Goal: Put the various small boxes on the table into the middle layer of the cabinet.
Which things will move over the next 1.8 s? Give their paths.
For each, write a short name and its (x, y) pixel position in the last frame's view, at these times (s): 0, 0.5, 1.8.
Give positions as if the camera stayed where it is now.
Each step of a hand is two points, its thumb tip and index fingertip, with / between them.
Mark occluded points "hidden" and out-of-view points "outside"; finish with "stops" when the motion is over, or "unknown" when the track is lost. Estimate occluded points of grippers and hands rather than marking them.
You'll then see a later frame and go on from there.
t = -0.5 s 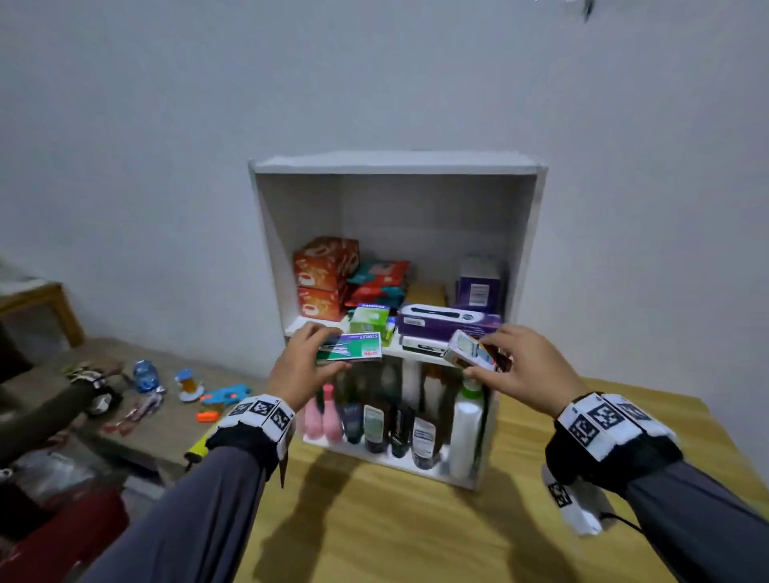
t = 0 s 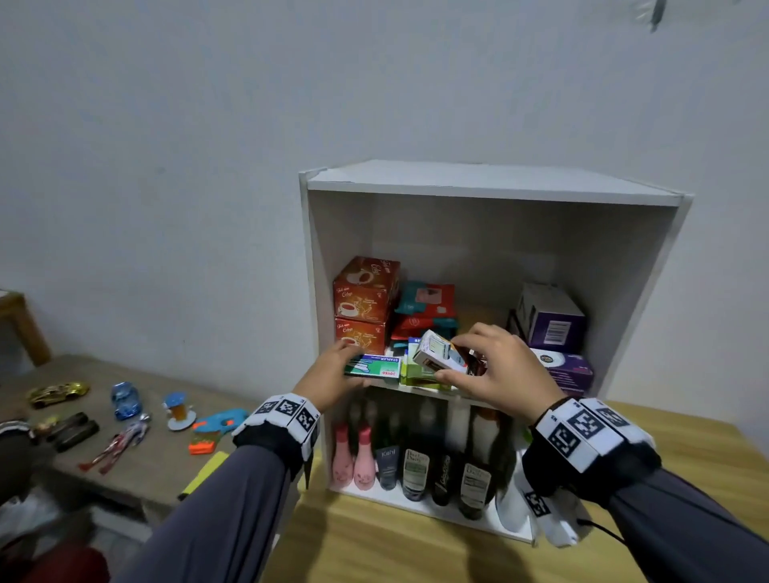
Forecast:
flat green and white box: (374, 367) (372, 356) (339, 353)
small white and dark red box: (443, 353) (390, 325) (364, 348)
left hand: (370, 381)/(366, 347) (359, 363)/(359, 342) (346, 357)/(348, 336)
right hand: (436, 373)/(445, 343) (381, 338)/(394, 309) (377, 349)/(379, 336)

